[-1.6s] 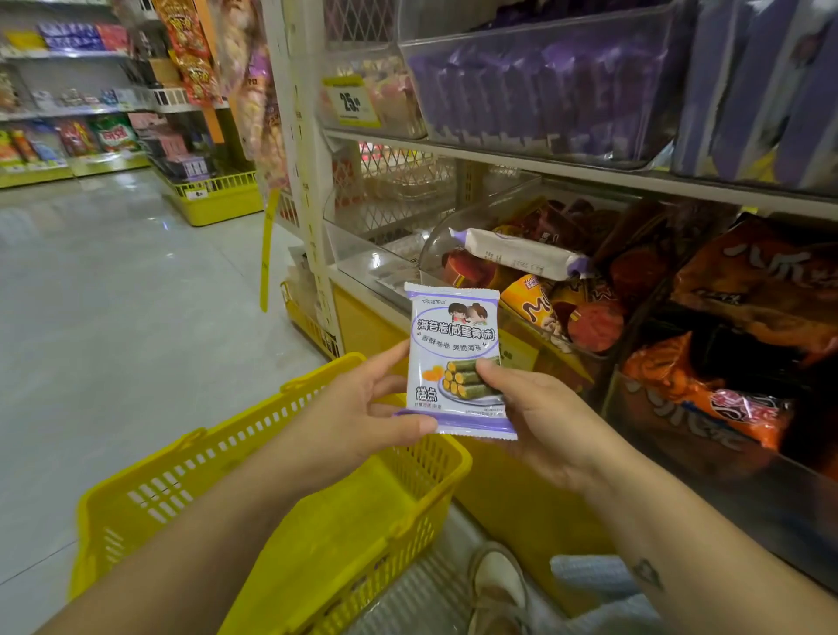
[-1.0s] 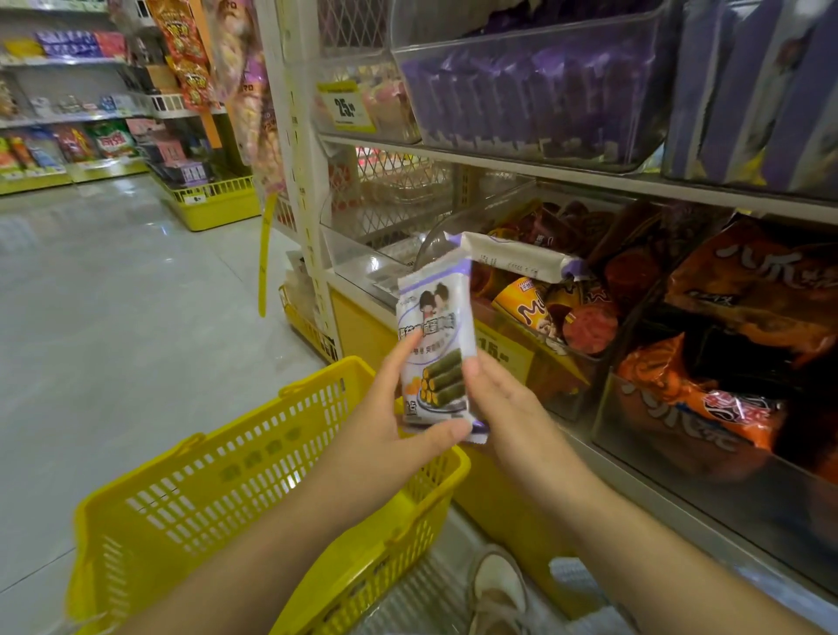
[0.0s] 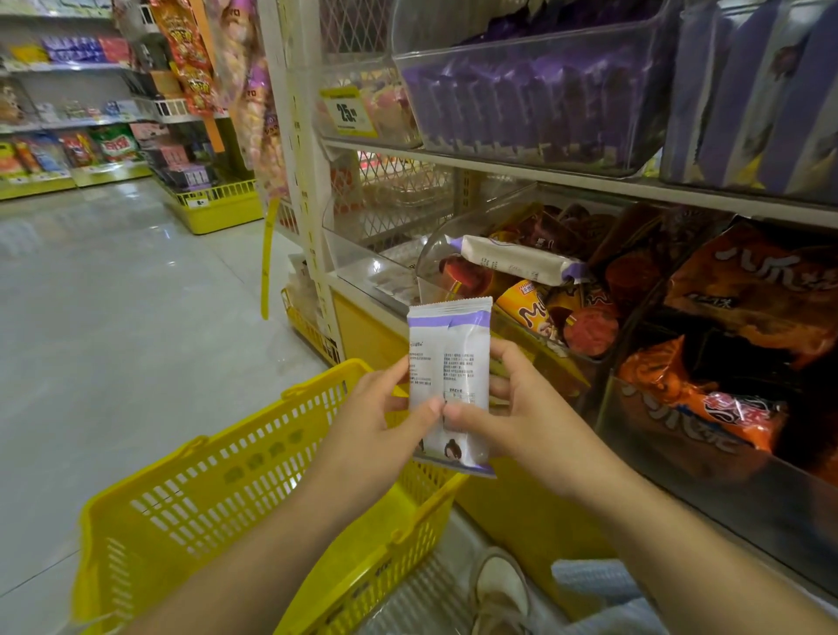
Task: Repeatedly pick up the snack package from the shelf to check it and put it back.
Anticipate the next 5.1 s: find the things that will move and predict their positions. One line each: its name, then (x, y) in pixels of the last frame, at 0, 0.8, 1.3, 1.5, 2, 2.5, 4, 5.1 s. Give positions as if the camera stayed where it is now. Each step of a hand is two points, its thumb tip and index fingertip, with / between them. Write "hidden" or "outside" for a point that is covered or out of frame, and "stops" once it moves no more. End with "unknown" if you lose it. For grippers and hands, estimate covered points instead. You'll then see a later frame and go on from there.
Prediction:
white and purple seaweed roll packet: (449, 382) (449, 398) (456, 380) (422, 365) outside hidden outside outside
left hand: (440, 400)/(434, 352) (431, 408)/(432, 352) (457, 418)/(422, 347) (463, 370)/(440, 327) (652, 89)/(735, 57) outside outside unknown
right hand: (442, 411)/(455, 342) (443, 413)/(435, 337) (453, 389)/(450, 329) (455, 388)/(423, 350) unknown

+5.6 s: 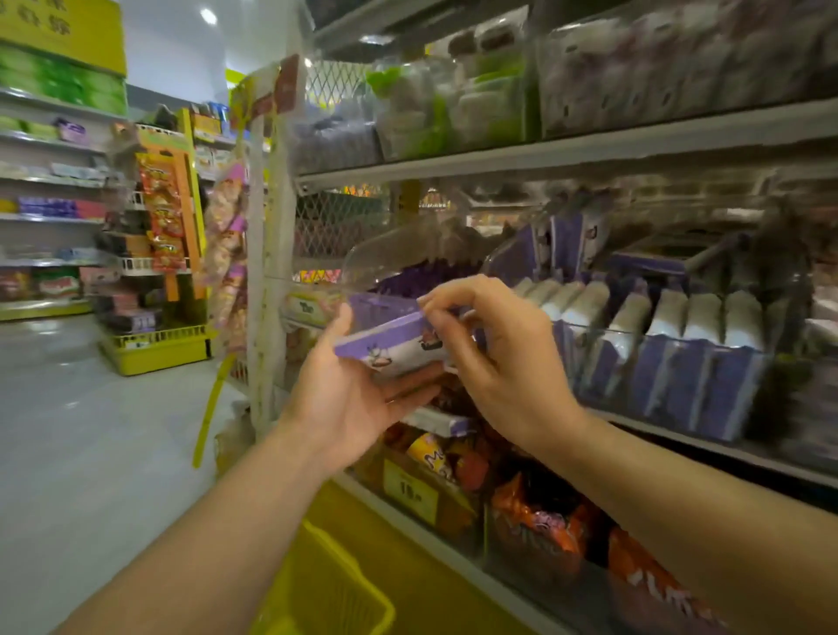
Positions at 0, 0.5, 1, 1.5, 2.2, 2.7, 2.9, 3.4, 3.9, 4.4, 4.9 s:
white and purple seaweed roll packet: (399, 340) (348, 511) (370, 538) (368, 555) (358, 544) (381, 495) (378, 486) (345, 497) (380, 508) (368, 544) (373, 561)
left hand: (359, 313)/(422, 322) (343, 533)/(308, 456) (369, 516)/(372, 508) (349, 499)/(364, 501) (318, 484)/(343, 492) (367, 559)/(372, 500) (357, 538)/(357, 466) (364, 518)/(376, 494) (353, 530)/(355, 480) (357, 537)/(361, 478) (345, 521)/(359, 500)
right hand: (435, 306)/(428, 312) (359, 503)/(355, 496) (382, 495)/(369, 512) (376, 504)/(370, 525) (371, 525)/(349, 559) (395, 492)/(366, 504) (397, 484)/(365, 489) (370, 514)/(361, 482) (381, 508)/(385, 464) (353, 562)/(354, 482) (352, 565)/(348, 494)

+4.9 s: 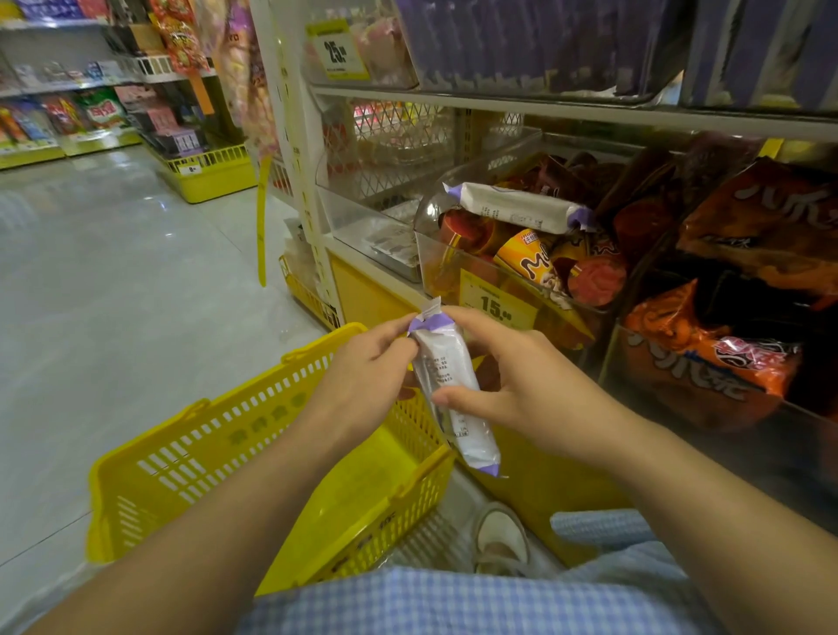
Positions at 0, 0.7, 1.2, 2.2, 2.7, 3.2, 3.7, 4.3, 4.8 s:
white and purple seaweed roll packet: (453, 388) (469, 335) (530, 204) hidden outside outside outside outside hidden
left hand: (413, 340)/(430, 316) (460, 368)/(441, 283) (484, 202)/(512, 147) outside outside outside outside outside outside
right hand: (427, 394)/(415, 307) (464, 318)/(472, 295) (593, 288)/(586, 148) unknown

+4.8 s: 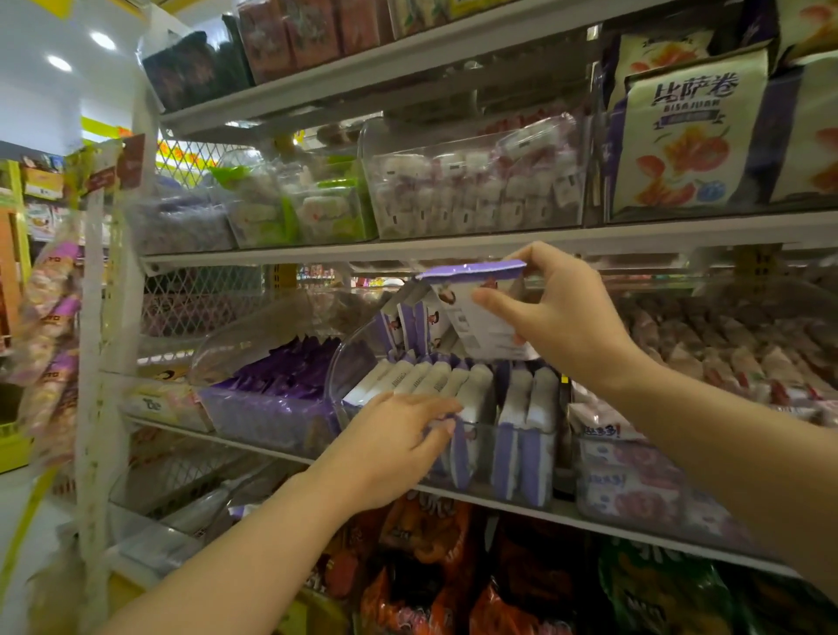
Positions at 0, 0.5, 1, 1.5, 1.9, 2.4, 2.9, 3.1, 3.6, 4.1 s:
white and purple seaweed roll packet: (486, 310) (233, 511) outside outside outside outside outside outside outside outside
left hand: (454, 411)/(468, 397) (196, 477)/(254, 478) outside outside outside/(209, 634) outside/(211, 601) (184, 634)/(230, 606) outside/(216, 607) outside/(216, 605) outside/(225, 622)
right hand: (473, 290)/(492, 283) (251, 565)/(263, 516) (248, 601)/(228, 614) (236, 634)/outside outside outside outside/(236, 600) outside/(248, 584) outside/(229, 608) outside/(201, 625)

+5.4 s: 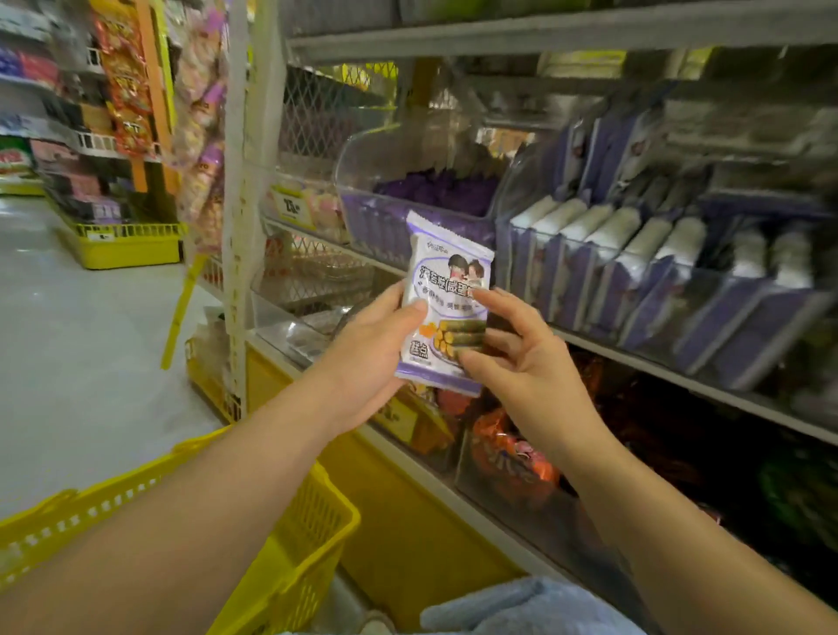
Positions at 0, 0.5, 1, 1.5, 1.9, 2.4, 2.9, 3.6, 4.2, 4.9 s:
white and purple seaweed roll packet: (444, 304) outside outside (800, 185) (768, 219) (797, 238) (814, 250) (814, 250) hidden hidden
white and purple seaweed roll packet: (727, 299) (727, 299) (727, 299) (727, 299) (727, 299) (727, 299) (741, 292) (830, 94) outside (830, 204)
left hand: (425, 306)/(448, 282) (645, 119)/(688, 143) (690, 251)/(650, 290) (663, 248)/(677, 262) (660, 254)/(674, 259) (689, 239)/(714, 234) (712, 256)/(700, 276) (722, 64)/(737, 146) (815, 141)/(826, 105) (745, 260)/(791, 165)
right hand: (451, 352)/(464, 288) (759, 161)/(797, 96) outside/(827, 137) (707, 202)/(683, 188) (704, 239)/(681, 228) (729, 264)/(718, 286) (749, 243)/(699, 255) outside outside/(776, 137) outside

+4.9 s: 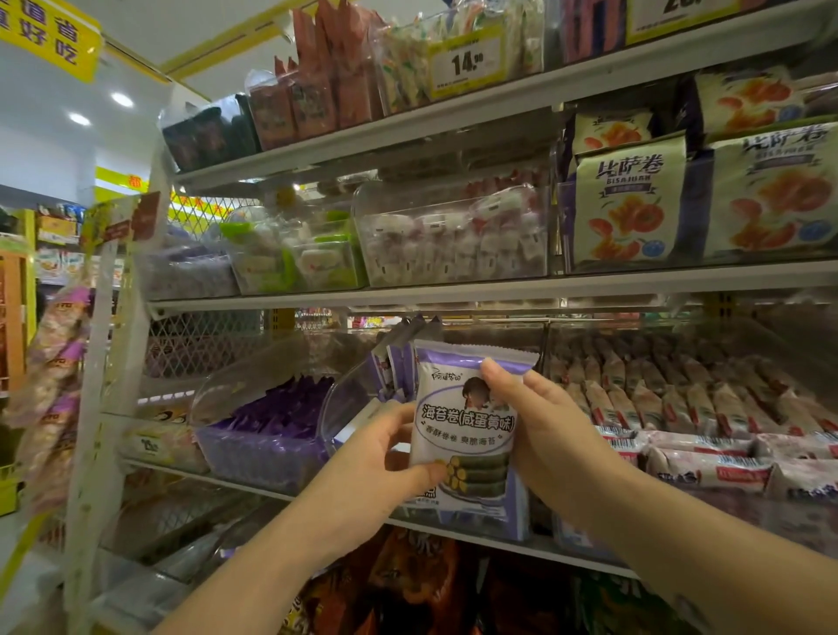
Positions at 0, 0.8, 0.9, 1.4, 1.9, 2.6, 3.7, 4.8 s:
white and purple seaweed roll packet: (467, 431) (426, 418) (429, 420) (444, 391) (402, 413) (431, 439) (442, 434) (510, 348)
left hand: (450, 466)/(447, 407) (423, 396)/(403, 337) (422, 390)/(415, 345) (431, 410)/(424, 364) (415, 416)/(425, 374) (436, 421)/(405, 353) (445, 489)/(423, 356) (471, 421)/(492, 446)
right hand: (485, 366)/(454, 371) (447, 402)/(423, 424) (450, 425)/(426, 434) (444, 403)/(441, 396) (432, 421)/(429, 357) (428, 409)/(429, 358) (431, 390)/(430, 359) (506, 337)/(506, 352)

